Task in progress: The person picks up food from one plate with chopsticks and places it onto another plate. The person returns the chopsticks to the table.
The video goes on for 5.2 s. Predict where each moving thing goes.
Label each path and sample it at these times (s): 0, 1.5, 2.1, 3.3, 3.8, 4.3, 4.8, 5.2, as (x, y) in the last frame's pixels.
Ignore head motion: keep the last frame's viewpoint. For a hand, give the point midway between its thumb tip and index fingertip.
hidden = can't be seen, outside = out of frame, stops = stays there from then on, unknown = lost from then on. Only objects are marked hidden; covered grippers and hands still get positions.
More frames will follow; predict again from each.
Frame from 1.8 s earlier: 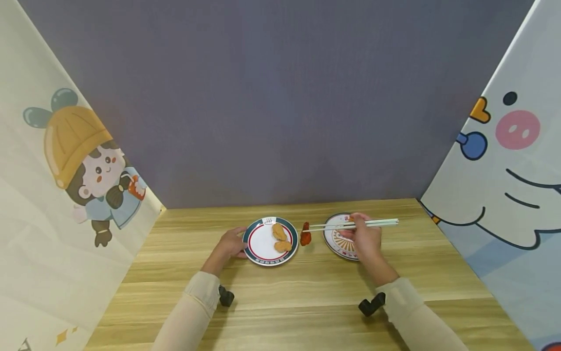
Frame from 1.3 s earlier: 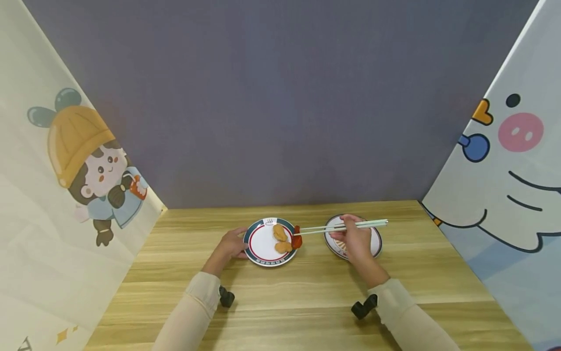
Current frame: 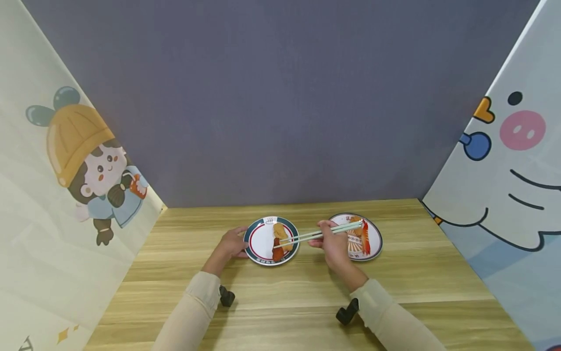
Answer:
pair of pale green chopsticks: (320, 234) (320, 232) (328, 227) (363, 227) (381, 227) (391, 227) (396, 229) (394, 231)
right hand: (322, 225) (320, 225) (328, 221) (368, 221) (385, 219) (396, 220) (404, 220) (402, 222)

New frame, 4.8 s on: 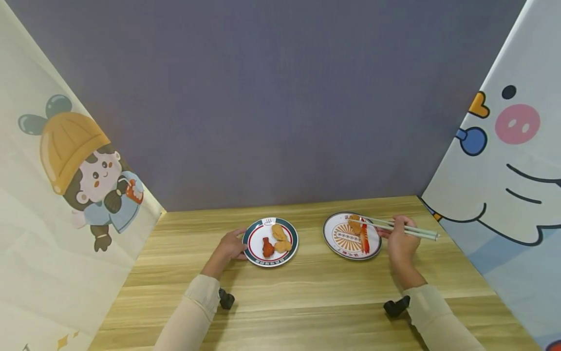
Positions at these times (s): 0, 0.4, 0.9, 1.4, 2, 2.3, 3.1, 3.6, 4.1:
pair of pale green chopsticks: (394, 227) (393, 229) (392, 229) (392, 230) (389, 227) (387, 227) (383, 228) (377, 229) (377, 229)
golden fried chicken piece: (354, 225) (355, 223) (354, 222) (353, 221) (346, 220) (341, 221) stops
right hand: (402, 218) (400, 220) (399, 221) (401, 221) (396, 219) (393, 218) (391, 219) (385, 221) (386, 221)

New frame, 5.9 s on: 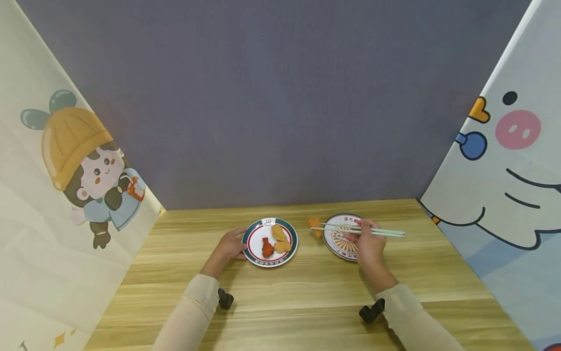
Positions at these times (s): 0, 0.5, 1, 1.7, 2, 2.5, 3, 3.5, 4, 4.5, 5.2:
pair of pale green chopsticks: (359, 230) (348, 230) (336, 233) (319, 237) (311, 239) (301, 240) (293, 242) (295, 241) (307, 236) (320, 233) (341, 235)
golden fried chicken piece: (315, 225) (304, 227) (293, 232) (277, 238) (269, 240) (262, 242) (255, 246) stops
right hand: (365, 224) (355, 224) (344, 227) (326, 230) (318, 230) (306, 232) (298, 234) (301, 233) (310, 228) (325, 226) (346, 228)

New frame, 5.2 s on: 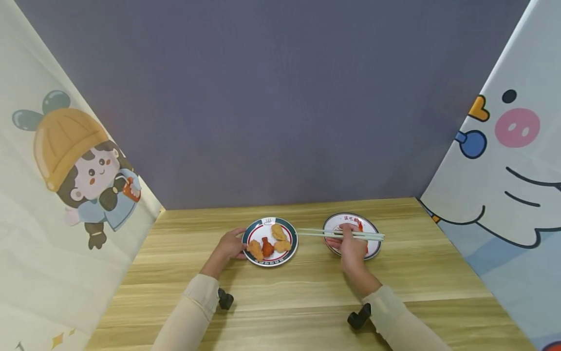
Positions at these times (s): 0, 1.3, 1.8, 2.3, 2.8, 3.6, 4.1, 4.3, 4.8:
pair of pale green chopsticks: (341, 234) (381, 237) (395, 238) (407, 242) (408, 245) (404, 243) (403, 244) (403, 244) (394, 239)
long red-orange shrimp: (362, 232) (362, 232) (362, 232) (362, 232) (362, 232) (358, 237) (358, 238) (356, 237) (347, 230)
right hand: (346, 227) (384, 228) (397, 228) (411, 232) (413, 235) (410, 236) (410, 238) (410, 237) (403, 231)

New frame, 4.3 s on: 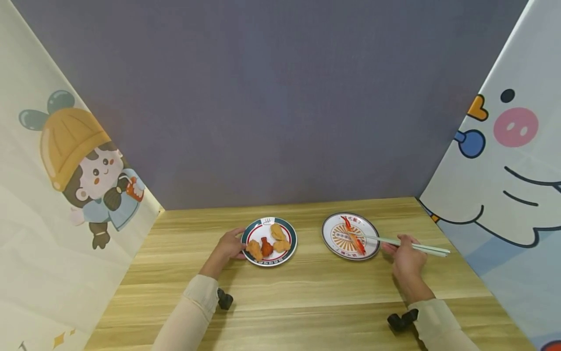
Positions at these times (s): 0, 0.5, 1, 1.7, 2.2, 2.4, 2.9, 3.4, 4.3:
pair of pale green chopsticks: (401, 244) (393, 238) (383, 232) (365, 227) (349, 224) (344, 223) (329, 222) (316, 222) (305, 223)
long red-orange shrimp: (354, 236) (345, 230) (336, 225) (319, 222) (305, 222) (300, 222) (286, 223) (275, 225) (268, 228)
right hand: (408, 236) (402, 231) (391, 225) (374, 221) (358, 218) (352, 216) (337, 215) (323, 215) (309, 216)

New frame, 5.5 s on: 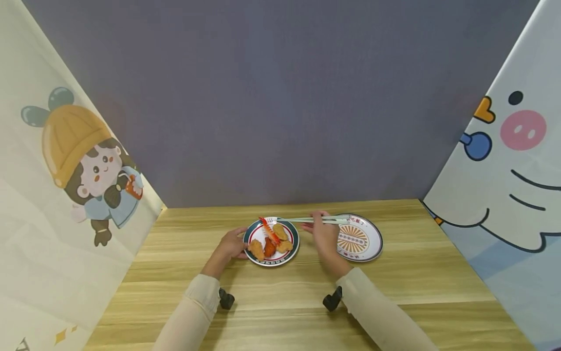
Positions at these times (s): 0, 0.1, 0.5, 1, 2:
pair of pale green chopsticks: (309, 220) (315, 220) (323, 228) (321, 250) (319, 272)
right hand: (314, 214) (316, 213) (316, 223) (312, 247) (316, 277)

